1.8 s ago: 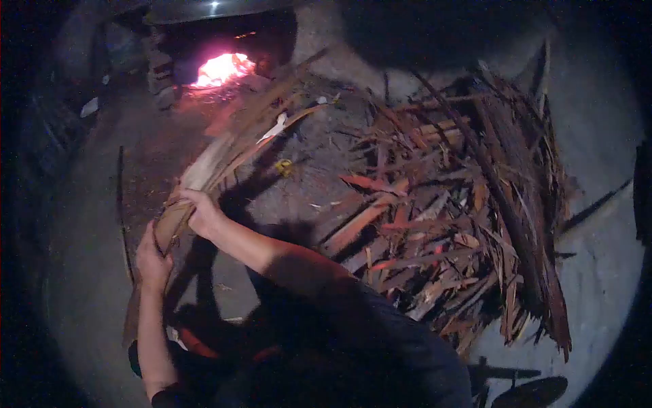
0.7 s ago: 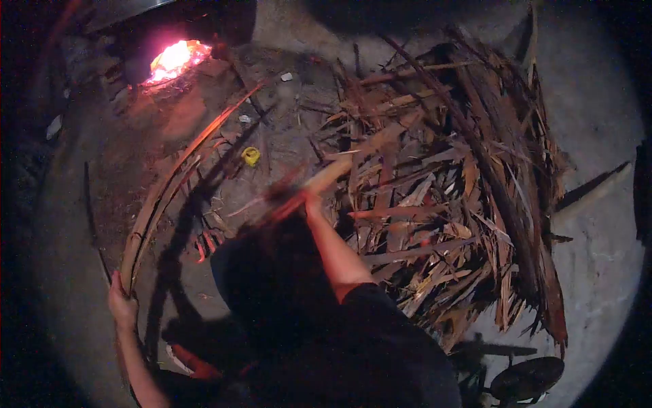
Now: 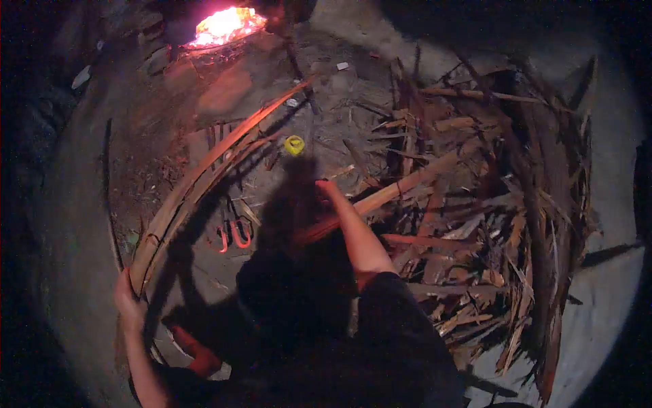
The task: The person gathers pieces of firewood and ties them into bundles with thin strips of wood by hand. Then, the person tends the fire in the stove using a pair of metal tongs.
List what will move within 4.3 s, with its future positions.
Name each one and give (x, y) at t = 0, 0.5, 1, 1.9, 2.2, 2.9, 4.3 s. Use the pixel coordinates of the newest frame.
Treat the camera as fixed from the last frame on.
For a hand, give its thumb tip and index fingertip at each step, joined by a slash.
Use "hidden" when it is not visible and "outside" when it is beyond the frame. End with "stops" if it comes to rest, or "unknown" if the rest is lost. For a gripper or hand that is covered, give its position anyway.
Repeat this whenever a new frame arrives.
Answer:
bundle of tan bark strips: (178, 204) (176, 199) (136, 208) (115, 278) (118, 272) (107, 225) (69, 290)
handful of grey bark pieces: hidden (306, 172) (306, 110) hidden hidden hidden hidden
left hand: (138, 285)/(129, 265) (140, 292)/(128, 274) (119, 298)/(98, 273) (132, 299)/(95, 264) (140, 291)/(101, 259) (119, 309)/(96, 285) (101, 311)/(81, 282)
right hand: (314, 183)/(312, 189) (302, 178)/(305, 181) (300, 116)/(295, 112) (115, 274)/(100, 258) (119, 289)/(103, 268) (132, 294)/(125, 274) (40, 259)/(35, 245)

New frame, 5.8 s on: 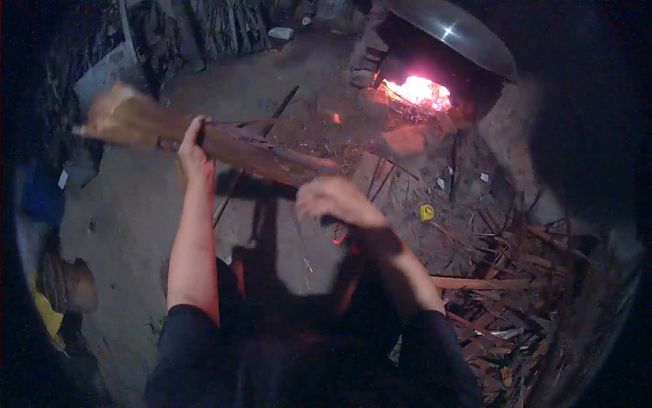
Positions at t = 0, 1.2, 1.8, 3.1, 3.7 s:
bundle of tan bark strips: (199, 141) (273, 165) (200, 131) (266, 153) (280, 216)
left hand: (195, 122)/(202, 117) (274, 153)/(289, 153) (211, 122)/(225, 116) (273, 179)/(260, 179) (280, 225)/(281, 217)
right hand: (314, 193)/(304, 197) (294, 177)/(274, 184) (328, 194)/(315, 192) (315, 205)/(317, 207) (294, 209)/(316, 182)

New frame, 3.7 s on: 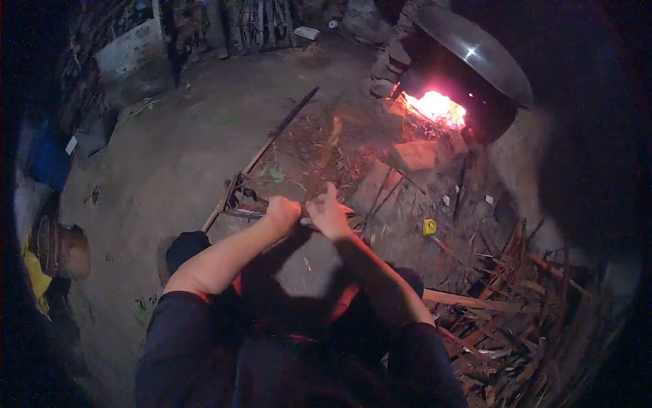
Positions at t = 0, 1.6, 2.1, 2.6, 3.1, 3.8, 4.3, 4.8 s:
bundle of tan bark strips: (290, 212) (288, 150) (313, 174) (316, 181) (279, 153) (285, 210) (321, 180) (324, 177)
thin bark tying strip: hidden (337, 211) (327, 254) (335, 244) (307, 209) (326, 226) (320, 206) (315, 186)
left hand: (289, 221)/(290, 214) (288, 189)/(293, 175) (309, 217)/(295, 180) (318, 206)/(321, 196) (280, 184)/(282, 164) (281, 206)/(285, 201) (299, 216)/(302, 194) (306, 209)/(303, 175)
right hand: (305, 207)/(330, 184) (347, 206)/(342, 203) (349, 194)/(347, 194) (337, 184)/(337, 183) (323, 215)/(320, 219) (332, 223)/(336, 223) (330, 214)/(326, 214) (322, 184)/(319, 186)

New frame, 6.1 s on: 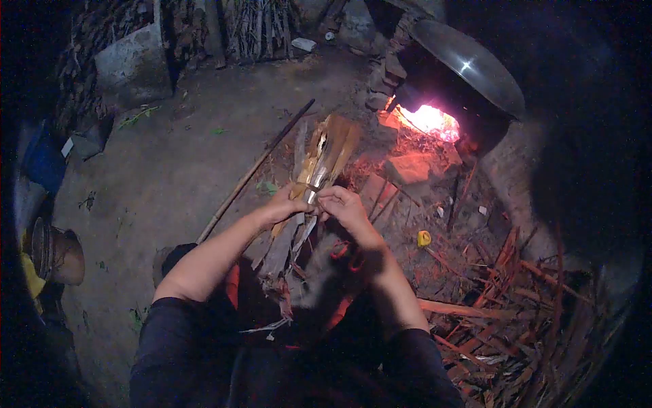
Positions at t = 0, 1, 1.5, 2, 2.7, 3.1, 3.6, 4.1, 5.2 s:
bundle of tan bark strips: (308, 199) (309, 214) (303, 212) (308, 215) (305, 195) (308, 181) (285, 196) stops
thin bark tying strip: (311, 189) (314, 205) (311, 204) (315, 207) (316, 188) (324, 187) hidden hidden hidden
bundle of grey and brown bark strips: hidden hidden hidden hidden hidden hidden (522, 329) (522, 329) (514, 289)
left hand: (311, 208)/(310, 192) (311, 225)/(318, 210) (304, 226)/(307, 217) (308, 229)/(311, 217) (307, 217)/(308, 192) (309, 212)/(300, 179) (272, 181)/(269, 157) (272, 218)/(282, 200) (239, 220)/(245, 208)
right hand: (324, 201)/(320, 197) (324, 208)/(322, 202) (324, 213)/(323, 208) (326, 211)/(325, 200) (332, 199)/(333, 195) (321, 197)/(327, 191) (438, 243)/(439, 240) (436, 297)/(437, 296) (511, 289)/(514, 292)

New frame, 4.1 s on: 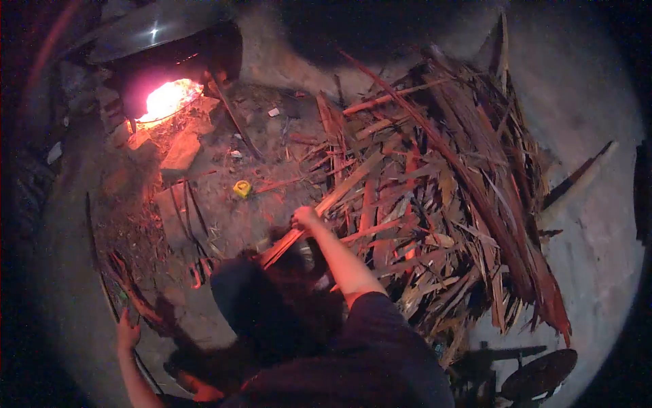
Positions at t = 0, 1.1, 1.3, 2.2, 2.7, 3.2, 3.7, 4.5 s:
bundle of grey and brown bark strips: (387, 163) (350, 142) (350, 149) (147, 267) (126, 299) (106, 286) (132, 291) (135, 290)
left hand: (135, 327)/(124, 307) (137, 349)/(130, 336) (141, 344)/(135, 330) (114, 299)/(139, 300) (148, 318)/(150, 305) (132, 299)/(130, 296) (153, 317)/(138, 289) (156, 317)/(136, 294)
right hand: (293, 221)/(293, 219) (348, 144)/(355, 143) (342, 154)/(348, 152) (182, 307)/(174, 296) (185, 355)/(176, 340) (172, 328)/(166, 305) (157, 274)/(150, 282) (155, 286)/(144, 283)

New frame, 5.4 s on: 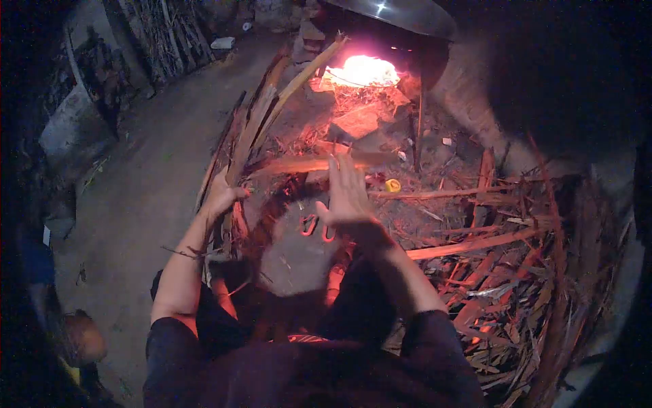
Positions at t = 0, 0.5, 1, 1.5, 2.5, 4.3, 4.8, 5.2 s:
bundle of grey and brown bark strips: (242, 158) (286, 179) (287, 198) (277, 187) (167, 137) (260, 172) (241, 196) (246, 194)
left hand: (245, 192)/(240, 166) (242, 227)/(251, 208) (236, 237)/(242, 219) (257, 225)/(261, 202) (205, 150)/(193, 145) (261, 202)/(262, 190) (244, 229)/(241, 220) (241, 222)/(241, 217)
right hand: (325, 197)/(338, 158) (334, 164)/(341, 150) (332, 176)/(334, 150) (321, 147)/(312, 144) (265, 168)/(244, 184) (352, 190)/(347, 182) (390, 195)/(391, 194) (399, 177)/(394, 174)

